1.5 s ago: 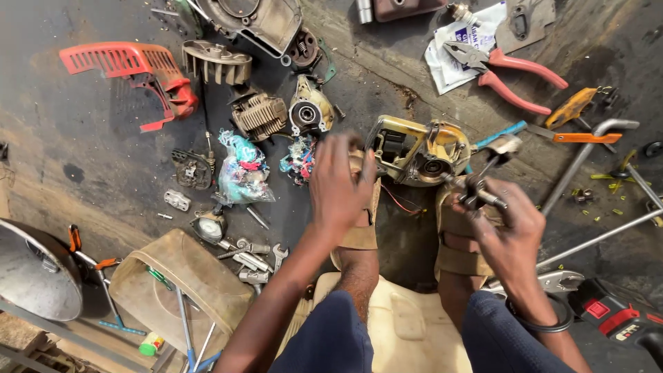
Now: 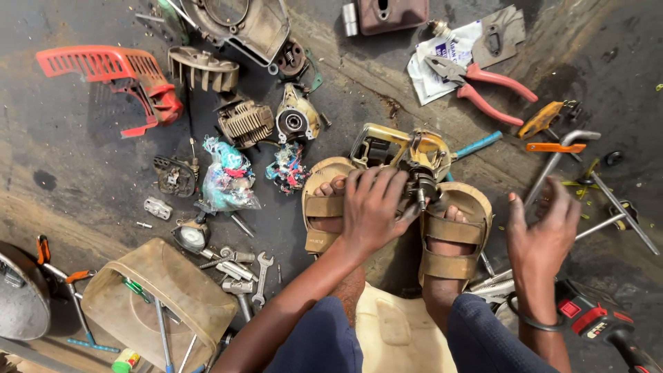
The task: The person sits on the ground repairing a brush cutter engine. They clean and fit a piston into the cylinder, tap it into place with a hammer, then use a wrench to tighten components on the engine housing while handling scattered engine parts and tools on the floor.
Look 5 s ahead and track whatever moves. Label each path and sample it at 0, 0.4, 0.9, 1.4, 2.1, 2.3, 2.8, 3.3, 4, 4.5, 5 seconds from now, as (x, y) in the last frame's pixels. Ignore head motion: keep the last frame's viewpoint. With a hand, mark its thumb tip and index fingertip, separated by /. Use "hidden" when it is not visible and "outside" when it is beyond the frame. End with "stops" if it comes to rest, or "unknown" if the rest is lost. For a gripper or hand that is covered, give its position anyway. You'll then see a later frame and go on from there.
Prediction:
L-shaped steel socket wrench: (548, 171) (550, 171) (485, 245) (454, 221) (441, 221) (449, 218) (466, 225) (452, 215) (445, 236) (444, 238) (456, 239)
orange-handled blade: (546, 147) (546, 147) (448, 130) (439, 132) stops
left hand: (416, 204)/(401, 172) (410, 207)/(407, 171) (392, 194)/(401, 175) (392, 194)/(402, 176) (395, 193)/(402, 175) (391, 192)/(402, 173) (394, 193)/(404, 173) (388, 189)/(401, 171) stops
right hand: (510, 197)/(543, 178) (532, 196)/(546, 203) (495, 259)/(498, 261) (472, 241)/(482, 250) (461, 233)/(477, 238) (468, 228)/(490, 238) (482, 231)/(495, 249) (467, 226)/(479, 240) (456, 242)/(470, 253) (456, 250)/(477, 262) (465, 246)/(480, 258)

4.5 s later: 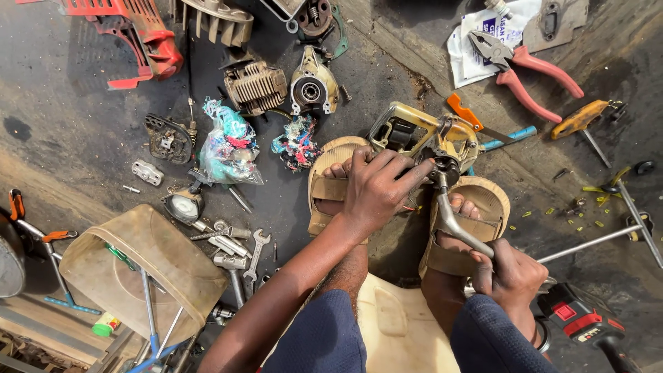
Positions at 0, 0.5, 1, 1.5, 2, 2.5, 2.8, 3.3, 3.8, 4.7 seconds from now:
L-shaped steel socket wrench: (468, 238) (481, 241) (472, 233) (471, 233) (468, 236) (471, 245) (471, 225) (475, 214) (473, 213) (466, 221)
left hand: (414, 178)/(432, 162) (415, 177)/(432, 162) (414, 176)/(430, 162) (414, 176)/(430, 161) (413, 177)/(431, 163) (418, 171)/(431, 161) (414, 169)/(428, 159) (419, 172)/(428, 158) (406, 183)/(408, 157) (411, 177)/(440, 154)
right hand: (475, 250)/(493, 263) (484, 246)/(497, 259) (479, 245)/(492, 258) (483, 248)/(492, 260) (477, 247)/(488, 260) (482, 252)/(493, 260) (483, 246)/(497, 255) (484, 224)/(503, 237) (483, 223)/(503, 233) (478, 233)/(489, 237)

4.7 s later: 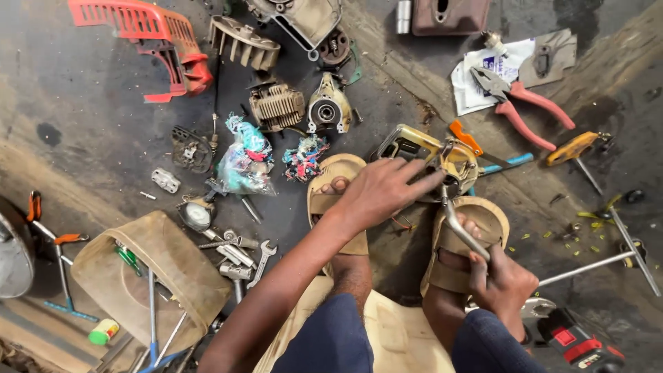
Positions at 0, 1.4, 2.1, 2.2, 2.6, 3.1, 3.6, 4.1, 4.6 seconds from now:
L-shaped steel socket wrench: (465, 236) (551, 211) stops
left hand: (415, 190)/(441, 170) (412, 157)/(398, 115) (405, 202)/(412, 154) (397, 198)/(407, 165) (395, 199)/(402, 172) (408, 189)/(415, 157) (403, 184)/(411, 153) (402, 183)/(415, 152) (405, 183)/(415, 158)
right hand: (477, 248)/(488, 253) (444, 205)/(456, 187) (438, 193)/(456, 197) (445, 198)/(452, 189) (451, 203)/(448, 186) (433, 193)/(458, 204) (435, 194)/(461, 207) (436, 196)/(456, 197) (435, 188)/(453, 198)

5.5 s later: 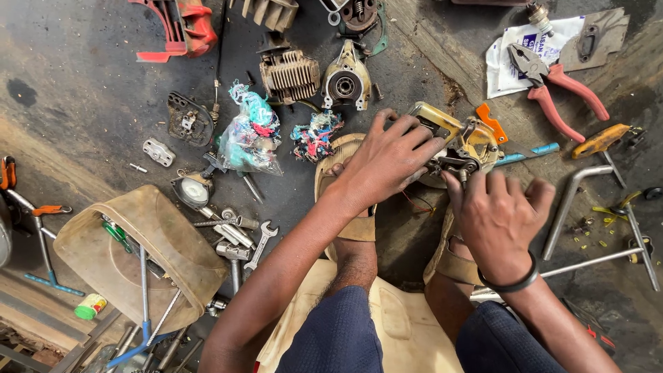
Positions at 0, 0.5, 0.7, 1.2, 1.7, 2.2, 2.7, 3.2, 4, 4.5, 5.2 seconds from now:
steel crankshaft with piston: (461, 166) (461, 168) (460, 166) (462, 167) (458, 167) (455, 169) (460, 167) (466, 171) (460, 143) (457, 153) (457, 153)
cream engine housing with bearing: (452, 142) (453, 143) (453, 141) (456, 142) (454, 142) (458, 140) (477, 140) (490, 149) (487, 152) (474, 152) (474, 152)
small metal crankcase half with bearing: (346, 80) (346, 80) (346, 80) (346, 80) (346, 80) (346, 80) (346, 80) (346, 80) (346, 80) (346, 80) (396, 120)
left hand: (421, 168)/(440, 140) (426, 168)/(444, 140) (427, 167)/(444, 142) (418, 167)/(437, 140) (416, 174)/(435, 143) (417, 165)/(437, 140) (420, 163)/(443, 138) (420, 166)/(439, 133) (426, 149)/(418, 113) (373, 151)/(356, 116) (410, 162)/(378, 100)
right hand: (454, 178)/(478, 192) (455, 182)/(478, 197) (458, 180)/(475, 182) (452, 178)/(478, 194) (459, 178)/(472, 190) (457, 178)/(473, 190) (457, 180)/(473, 189) (456, 197)/(515, 162) (472, 164)/(502, 120) (481, 197)/(503, 182) (496, 199)/(518, 178)

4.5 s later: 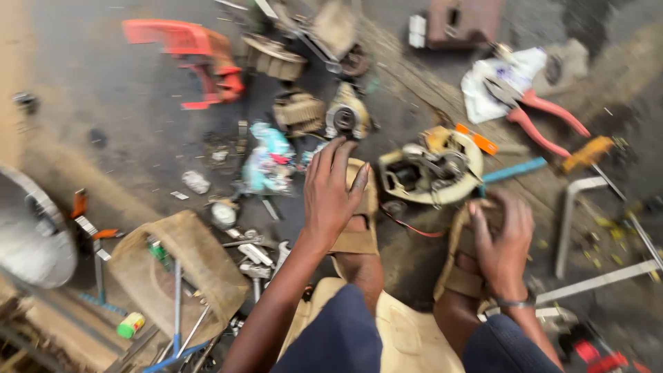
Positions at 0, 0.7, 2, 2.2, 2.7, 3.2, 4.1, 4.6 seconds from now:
cream engine housing with bearing: (431, 168) (431, 168) (431, 168) (431, 168) (431, 168) (431, 168) (427, 154) (424, 153)
L-shaped steel socket wrench: (567, 220) (567, 220) (567, 220) (567, 220) (561, 214) (593, 223) (521, 195) (509, 186)
small metal crankcase half with bearing: (347, 114) (386, 142) (445, 179) (450, 170) stops
left hand: (369, 169)/(352, 140) (399, 177)/(367, 126) (446, 221)/(454, 147) (450, 206)/(461, 141) (454, 203)/(460, 140) (456, 210)/(460, 143) (455, 210)/(455, 140) (455, 206)/(443, 128)
right hand: (473, 208)/(491, 193) (484, 208)/(503, 189) (479, 176)/(478, 166) (483, 166)/(486, 155) (547, 232)/(573, 229) (571, 252)/(546, 228) (519, 211)/(530, 201) (510, 202)/(523, 190)

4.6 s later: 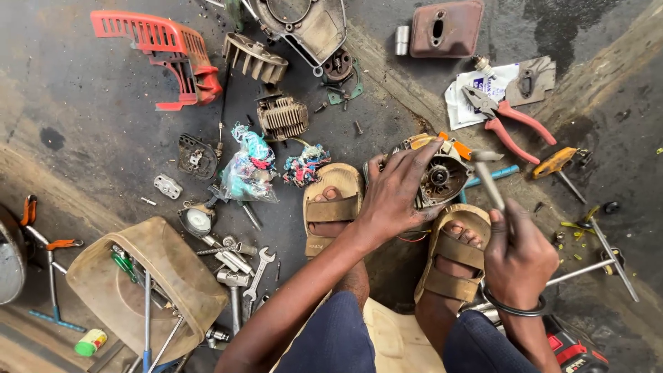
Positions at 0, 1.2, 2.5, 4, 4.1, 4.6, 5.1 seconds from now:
cream engine housing with bearing: (420, 164) (418, 161) (417, 162) (401, 166) stops
L-shaped steel socket wrench: (493, 194) (469, 197) (471, 184) (465, 180) (470, 180) (462, 172) (475, 169)
left hand: (442, 213)/(433, 138) (440, 212)/(424, 141) (440, 209)/(425, 144) (419, 204)/(413, 150) stops
right hand: (494, 209)/(506, 198) (476, 214)/(483, 208) (478, 202)/(485, 209) (475, 201)/(478, 206) (481, 202)/(481, 206) (487, 197)/(487, 200) (484, 189)/(488, 201)

